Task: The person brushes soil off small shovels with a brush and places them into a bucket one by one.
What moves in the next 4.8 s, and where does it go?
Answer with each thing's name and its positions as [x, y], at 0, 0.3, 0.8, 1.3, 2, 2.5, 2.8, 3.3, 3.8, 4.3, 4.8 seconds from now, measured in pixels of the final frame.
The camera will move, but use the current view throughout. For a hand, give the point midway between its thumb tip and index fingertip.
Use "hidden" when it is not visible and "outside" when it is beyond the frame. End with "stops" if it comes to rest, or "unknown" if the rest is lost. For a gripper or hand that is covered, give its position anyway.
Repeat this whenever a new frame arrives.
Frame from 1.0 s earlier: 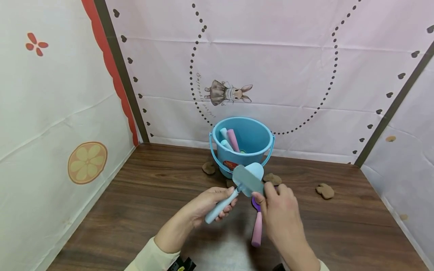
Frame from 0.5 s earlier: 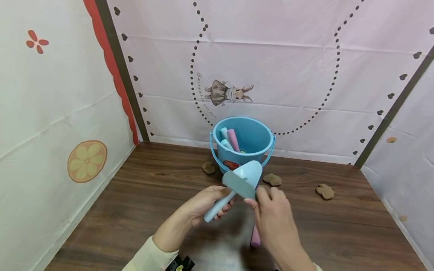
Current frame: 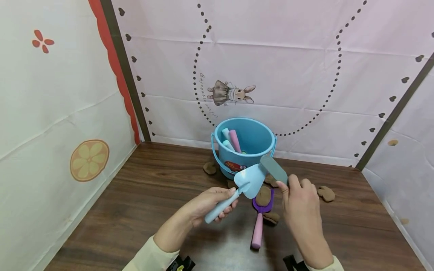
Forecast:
light blue toy shovel: [239, 191] [241, 188] [237, 189] [238, 189] [236, 187] [239, 162] [238, 144] [246, 136] [249, 144] [246, 148] [246, 150]
gray-green brush: [283, 177] [247, 196] [281, 175] [283, 175] [285, 175] [288, 175] stops
left hand: [226, 196] [225, 197] [225, 196] [225, 195] [224, 193] [223, 170] [221, 150] [227, 135] [230, 138] [232, 141] [236, 144]
right hand: [270, 187] [243, 201] [272, 185] [276, 184] [277, 183] [279, 183] stops

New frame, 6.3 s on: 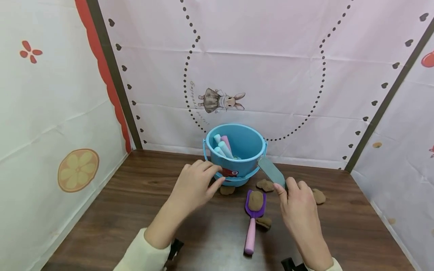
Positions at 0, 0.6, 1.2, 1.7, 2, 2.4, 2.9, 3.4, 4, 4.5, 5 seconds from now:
purple shovel with pink handle: [253, 219] [253, 219] [253, 219] [254, 216] [255, 215] [254, 215] [244, 207] [229, 200] [220, 189] [224, 189] [220, 191]
gray-green brush: [279, 180] [279, 179] [278, 179] [278, 179] [277, 179] [278, 180] [277, 179] [268, 184] [247, 194] [248, 197] [256, 191]
brown lump of clay soil: [256, 200] [256, 200] [256, 200] [256, 199] [257, 199] [256, 199] [249, 192] [251, 191] [248, 184] [250, 183] [237, 186]
left hand: [215, 174] [218, 184] [237, 213] [246, 233] [244, 229] [244, 228] [232, 221] [214, 202] [208, 186] [210, 187] [206, 191]
right hand: [271, 188] [271, 187] [270, 187] [269, 188] [269, 188] [270, 189] [268, 188] [260, 191] [241, 201] [241, 202] [249, 198]

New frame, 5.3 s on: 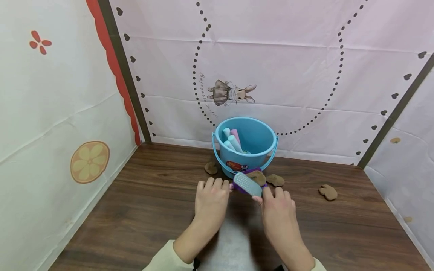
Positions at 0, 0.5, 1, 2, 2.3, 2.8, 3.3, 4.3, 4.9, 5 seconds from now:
gray-green brush: [256, 191] [271, 184] [260, 190] [271, 184] [265, 186] [276, 182] [257, 192] [268, 186] [261, 190] [273, 184]
brown lump of clay soil: [258, 178] [251, 181] [261, 174] [254, 178] [265, 173] [264, 181] [240, 219] stops
right hand: [251, 195] [263, 192] [254, 196] [265, 191] [259, 193] [269, 188] [253, 195] [263, 192] [258, 194] [267, 191]

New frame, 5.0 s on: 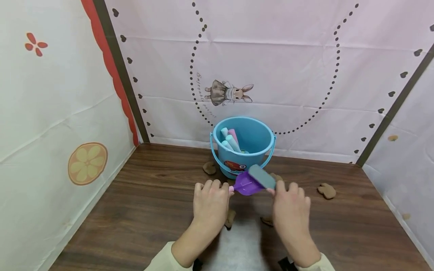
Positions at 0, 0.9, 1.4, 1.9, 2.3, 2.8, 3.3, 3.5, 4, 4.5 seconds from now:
purple shovel with pink handle: [233, 189] [230, 186] [229, 185] [235, 187] [236, 187] [239, 188] [241, 191] stops
gray-green brush: [271, 184] [287, 178] [284, 178] [285, 176] [280, 177] [263, 184] [264, 183] [286, 174] [257, 189] [271, 180]
left hand: [221, 188] [218, 186] [217, 187] [225, 192] [227, 190] [228, 190] [232, 193] stops
right hand: [264, 190] [280, 186] [277, 187] [278, 187] [274, 187] [257, 191] [259, 190] [276, 184] [254, 194] [266, 188]

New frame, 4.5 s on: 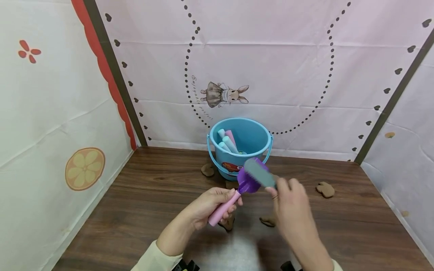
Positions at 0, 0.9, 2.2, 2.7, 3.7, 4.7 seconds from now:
purple shovel with pink handle: [239, 193] [237, 193] [235, 194] [236, 194] [231, 151] [245, 148]
gray-green brush: [269, 181] [255, 190] [283, 175] stops
left hand: [229, 195] [228, 197] [226, 197] [226, 197] [219, 157] [229, 140]
right hand: [263, 189] [253, 196] [277, 187] stops

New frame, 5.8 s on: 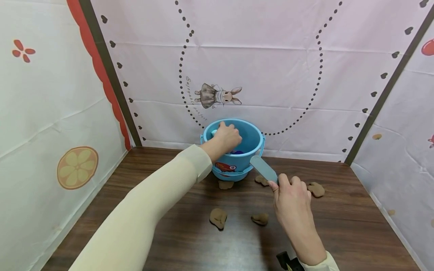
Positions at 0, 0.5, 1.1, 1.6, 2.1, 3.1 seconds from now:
gray-green brush: [272, 177] [272, 176] [270, 177] [270, 176] [271, 185] [254, 209]
left hand: [227, 145] [231, 136] [198, 164] [195, 170] [196, 173] [200, 180]
right hand: [265, 186] [265, 186] [263, 186] [263, 186] [263, 195] [245, 221]

